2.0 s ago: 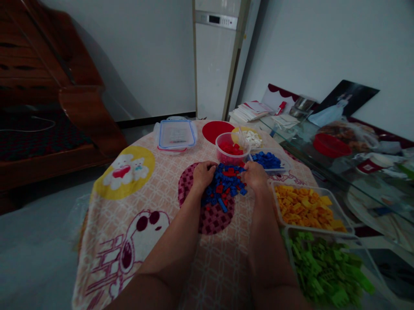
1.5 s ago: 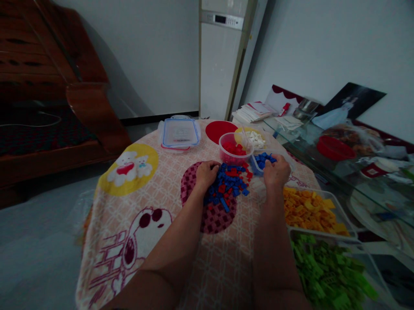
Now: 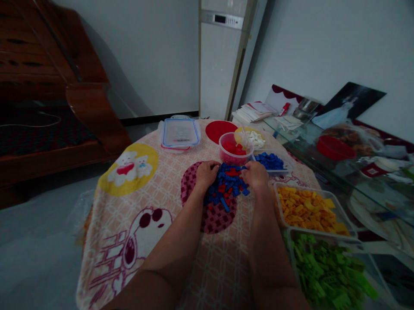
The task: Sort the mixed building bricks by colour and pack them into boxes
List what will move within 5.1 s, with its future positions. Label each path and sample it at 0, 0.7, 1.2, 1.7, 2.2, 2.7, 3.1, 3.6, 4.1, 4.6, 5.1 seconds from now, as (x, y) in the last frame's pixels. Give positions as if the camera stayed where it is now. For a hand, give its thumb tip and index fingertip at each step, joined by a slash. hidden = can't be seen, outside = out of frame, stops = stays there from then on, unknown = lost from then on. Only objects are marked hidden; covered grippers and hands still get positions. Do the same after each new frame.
left hand: (216, 167)/(220, 165) (218, 166)/(222, 165) (218, 167)/(222, 165) (218, 167)/(222, 165) (218, 167)/(221, 165) (218, 167)/(221, 165) (218, 167)/(222, 165) (218, 167)/(221, 165) (218, 167)/(222, 165) (224, 163)/(225, 162) (233, 169)/(234, 163)
right hand: (244, 171)/(242, 170) (242, 164)/(238, 164) (237, 174)/(234, 178) (240, 167)/(239, 166) (236, 173)/(235, 173) (246, 164)/(245, 165) unknown

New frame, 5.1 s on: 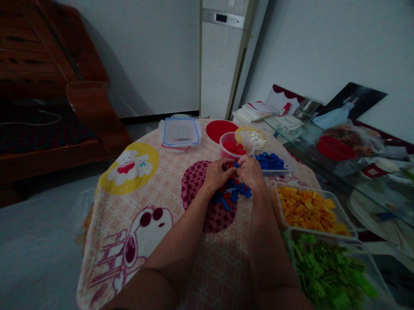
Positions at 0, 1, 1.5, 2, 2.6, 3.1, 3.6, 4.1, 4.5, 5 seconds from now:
left hand: (233, 169)/(234, 163) (218, 163)/(219, 160) (220, 166)/(222, 163) (220, 167)/(224, 165) (220, 168)/(228, 165) (219, 168)/(227, 165) (220, 168)/(227, 165) (248, 187)/(252, 184) (239, 183)/(246, 180) (216, 162)/(219, 158)
right hand: (238, 170)/(236, 165) (248, 163)/(244, 164) (239, 171)/(236, 171) (253, 161)/(250, 161) (240, 168)/(237, 166) (242, 171)/(241, 170) (260, 163)/(262, 162) (260, 161)/(262, 158) (258, 160)/(256, 159) (245, 175)/(243, 177)

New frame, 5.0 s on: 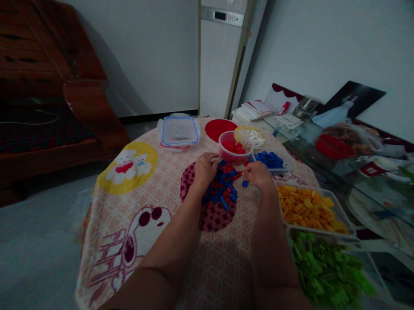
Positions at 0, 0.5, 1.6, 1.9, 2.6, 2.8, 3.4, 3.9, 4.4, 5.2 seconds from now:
small blue brick: hidden hidden hidden hidden hidden hidden hidden hidden (217, 166) (227, 160)
left hand: (216, 161)/(218, 157) (214, 164)/(218, 162) (222, 167)/(227, 166) (222, 167)/(226, 166) (222, 167)/(226, 164) (219, 164)/(225, 161) (227, 163)/(233, 162) (211, 157)/(217, 154) (221, 170)/(222, 162) (225, 163)/(228, 159)
right hand: (245, 174)/(242, 176) (245, 179)/(242, 181) (260, 159)/(255, 158) (263, 158)/(261, 152) (265, 159)/(261, 155) (265, 160)/(263, 155) (231, 162)/(229, 157) (244, 158)/(242, 156) (265, 156)/(261, 154) (231, 163)/(226, 161)

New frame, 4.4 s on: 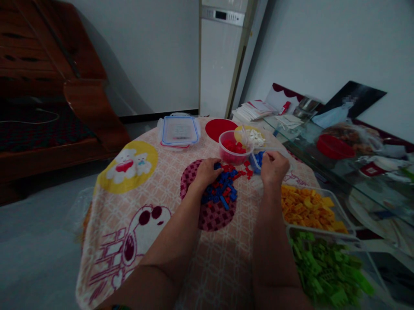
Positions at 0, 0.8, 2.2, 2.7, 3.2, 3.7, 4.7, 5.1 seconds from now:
small blue brick: (217, 165) (227, 160) (226, 159) (224, 161) (229, 164) hidden hidden hidden
left hand: (221, 170)/(223, 162) (225, 163)/(228, 159) (224, 162)/(228, 158) (221, 164)/(233, 158) (221, 169)/(234, 162) (210, 160)/(216, 155) stops
right hand: (266, 155)/(261, 154) (231, 163)/(227, 160) (228, 166)/(224, 161) (226, 165)/(223, 163) (230, 164)/(232, 171) (266, 155)/(266, 151) (244, 165)/(242, 166) (263, 158)/(263, 154)

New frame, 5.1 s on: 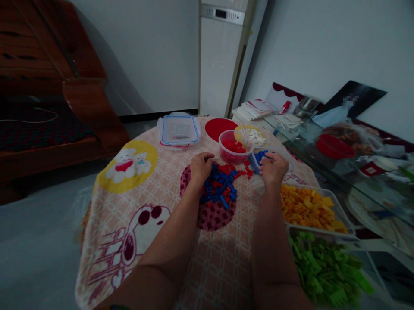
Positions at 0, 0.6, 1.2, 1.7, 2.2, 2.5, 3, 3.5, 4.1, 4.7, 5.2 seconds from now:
small blue brick: hidden hidden hidden hidden hidden hidden hidden (223, 161) (247, 159) hidden hidden
left hand: (209, 160)/(213, 156) (215, 164)/(217, 164) (211, 164)/(215, 164) (214, 172)/(217, 165) (218, 167)/(219, 161) (216, 162)/(219, 160) (217, 159)/(223, 159) (226, 167)/(228, 159) (210, 157)/(212, 153) (218, 170)/(225, 166) (222, 160)/(226, 160)
right hand: (263, 158)/(263, 154) (235, 173)/(233, 173) (271, 159)/(274, 155) (235, 169)/(231, 170) (238, 175)/(238, 178) (243, 171)/(240, 172) (264, 157)/(266, 153) (231, 159)/(229, 162) (248, 157)/(247, 158) (264, 153)/(264, 154) (227, 162)/(226, 161)

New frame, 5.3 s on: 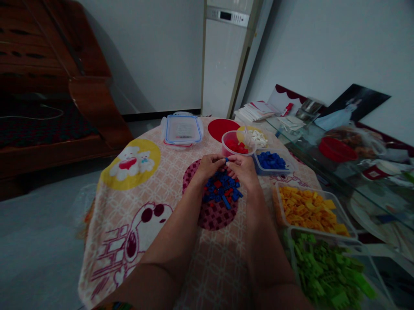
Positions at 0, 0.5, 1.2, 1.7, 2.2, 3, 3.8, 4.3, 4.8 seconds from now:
small blue brick: hidden hidden hidden hidden hidden hidden (232, 167) (255, 158) hidden
left hand: (226, 161)/(229, 162) (228, 159)/(231, 160) (225, 173)/(229, 169) (224, 166)/(227, 164) (230, 166)/(231, 162) (229, 177)/(234, 177) (232, 163)/(231, 165) (220, 165)/(223, 164) (214, 176)/(222, 174)
right hand: (227, 164)/(226, 160) (228, 164)/(227, 163) (270, 158)/(272, 154) (241, 162)/(240, 162) (232, 166)/(231, 166) (264, 157)/(265, 153) (233, 164)/(232, 163) (256, 159)/(256, 158) (265, 157)/(264, 154)

